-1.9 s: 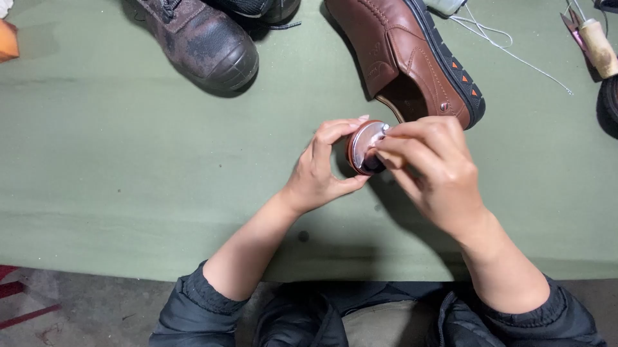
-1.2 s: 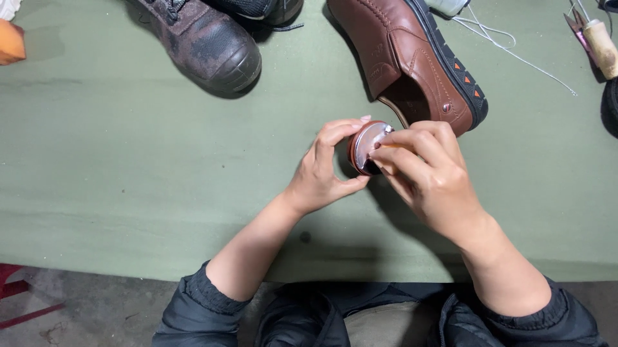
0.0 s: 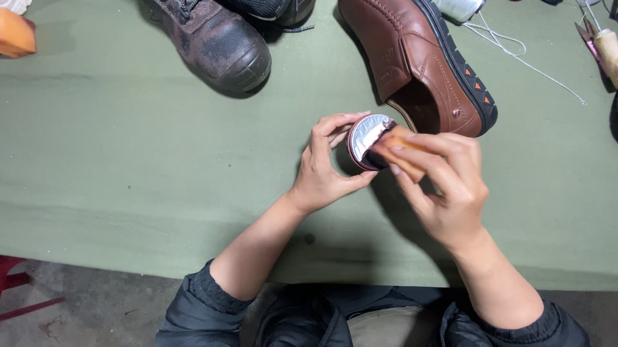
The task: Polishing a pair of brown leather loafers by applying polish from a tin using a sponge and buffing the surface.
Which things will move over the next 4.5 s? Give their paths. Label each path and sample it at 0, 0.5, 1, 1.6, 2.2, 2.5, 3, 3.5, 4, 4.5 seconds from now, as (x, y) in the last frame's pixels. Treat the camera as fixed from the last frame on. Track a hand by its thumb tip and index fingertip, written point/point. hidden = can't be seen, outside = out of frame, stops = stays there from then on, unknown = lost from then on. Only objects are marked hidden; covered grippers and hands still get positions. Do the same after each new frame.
round shoe polish tin: (373, 142) (372, 140) (374, 144) (375, 146) (383, 155) (384, 153) (383, 152) (250, 121) (189, 137) (189, 137)
polish-stained orange sponge: (400, 151) (384, 145) (388, 163) (387, 167) (397, 177) (405, 174) (414, 172) (567, 166) (562, 162) (556, 167)
left hand: (377, 171)/(351, 119) (378, 168)/(348, 120) (378, 176)/(346, 125) (376, 177)/(347, 125) (384, 183)/(360, 131) (384, 182)/(357, 131) (380, 178)/(361, 132) (273, 145)/(215, 107) (202, 164)/(143, 120) (421, 146)/(419, 122)
right hand: (396, 160)/(398, 150) (384, 163)/(379, 150) (375, 188)/(379, 159) (376, 189)/(379, 165) (389, 195)/(385, 175) (399, 186)/(396, 166) (416, 187)/(403, 166) (603, 175)/(564, 144) (583, 166)/(552, 148) (582, 171)/(547, 153)

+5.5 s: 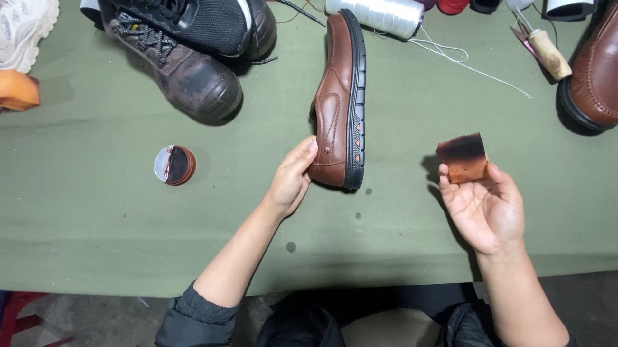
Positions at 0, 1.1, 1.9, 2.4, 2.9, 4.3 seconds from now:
polish-stained orange sponge: (464, 159) (412, 154) (342, 156) (337, 149) (324, 154) (330, 148)
brown leather loafer: (339, 101) (361, 104) (350, 106) (352, 108) (351, 106) (360, 106)
left hand: (316, 146)/(332, 140) (332, 143)/(347, 146) (323, 136)/(331, 157) (324, 138)/(314, 161) (324, 138)/(318, 163) (299, 120)/(353, 144)
right hand: (488, 164)/(470, 152) (416, 177)/(416, 145) (337, 171)/(326, 154) (342, 157)/(333, 139) (334, 176)/(321, 161) (330, 161)/(322, 155)

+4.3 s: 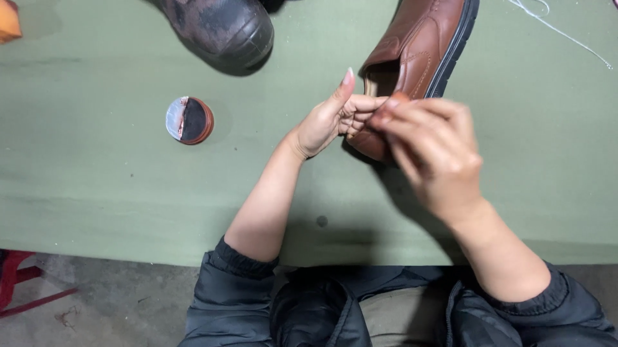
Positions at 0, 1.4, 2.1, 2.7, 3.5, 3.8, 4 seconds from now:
polish-stained orange sponge: (391, 111) (413, 117) (411, 117) (407, 129) (403, 122) (401, 136) (428, 116)
left hand: (348, 74)/(400, 108) (349, 76)/(397, 101) (350, 77)/(399, 99) (357, 82)/(395, 100) stops
right hand: (388, 128)/(380, 120) (408, 145)/(421, 107) (401, 140)/(408, 109) (399, 147)/(398, 120) (395, 134)/(391, 111) (399, 150)/(386, 137) (458, 127)/(429, 119)

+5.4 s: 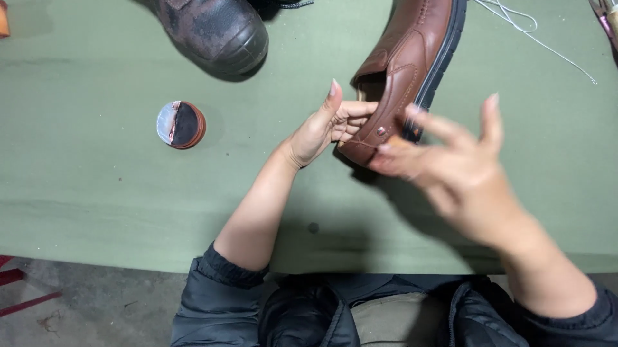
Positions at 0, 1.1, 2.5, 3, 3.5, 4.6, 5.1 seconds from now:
polish-stained orange sponge: (391, 151) (380, 159) hidden hidden (431, 63) (400, 96) (452, 102)
left hand: (332, 83)/(392, 109) (333, 86)/(393, 112) (335, 82)/(395, 121) (331, 75)/(371, 135) (337, 79)/(396, 129) (337, 83)/(396, 128) (340, 82)/(399, 125)
right hand: (418, 163)/(380, 165) (381, 166)/(375, 162) (379, 171)/(353, 157) (377, 134)/(355, 126) (455, 67)/(441, 48) (399, 116)/(398, 89) (479, 113)/(469, 95)

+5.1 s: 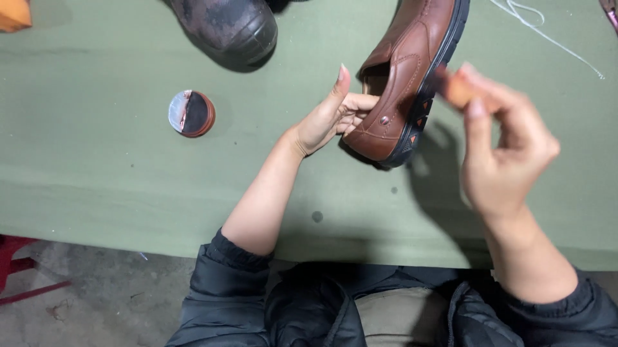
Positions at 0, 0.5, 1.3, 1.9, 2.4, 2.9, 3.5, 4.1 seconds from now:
polish-stained orange sponge: (454, 89) (426, 43) (446, 42) (382, 127) (420, 66) (386, 143) (522, 100) (554, 85)
brown leather loafer: (410, 67) (406, 64) (410, 67) (409, 66) (407, 63) (411, 56) (426, 53) (401, 82)
left hand: (345, 70)/(403, 116) (345, 71)/(400, 117) (337, 69)/(403, 116) (335, 69)/(399, 118) (337, 67)/(401, 119) (335, 75)/(392, 110) (391, 117)/(402, 119) (414, 124)/(339, 126)
right hand: (480, 99)/(470, 82) (412, 63)/(404, 51) (475, 28)/(461, 17) (373, 154)/(363, 133) (429, 81)/(424, 50) (392, 168)/(374, 150) (549, 95)/(532, 92) (587, 80)/(576, 64)

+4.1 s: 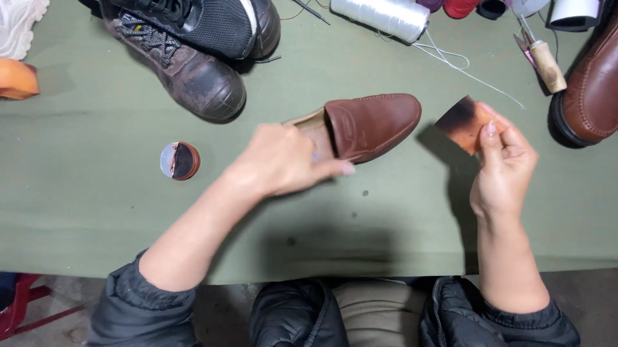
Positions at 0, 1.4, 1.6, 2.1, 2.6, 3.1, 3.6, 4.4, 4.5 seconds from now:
polish-stained orange sponge: (467, 125) (414, 111) (337, 100) (354, 144) (369, 186) (461, 219) (471, 188) (482, 153) (477, 154)
brown leather loafer: (343, 133) (375, 163) (371, 167) (374, 173) (368, 169) (377, 160) (384, 160) (382, 78) (385, 70)
left hand: (352, 169)/(299, 168) (335, 173)/(347, 164) (335, 169)/(361, 157) (342, 174)/(350, 184) (335, 169)/(355, 180) (333, 158)/(360, 150) (341, 134)/(336, 150) (347, 139)/(364, 127) (341, 131)/(351, 134)
right hand: (487, 124)/(484, 107) (424, 112)/(415, 97) (340, 103)/(326, 92) (329, 143)/(307, 131) (400, 208)/(370, 197) (492, 216)/(465, 207) (494, 188)/(482, 173) (520, 158)/(506, 135) (516, 160)/(501, 133)

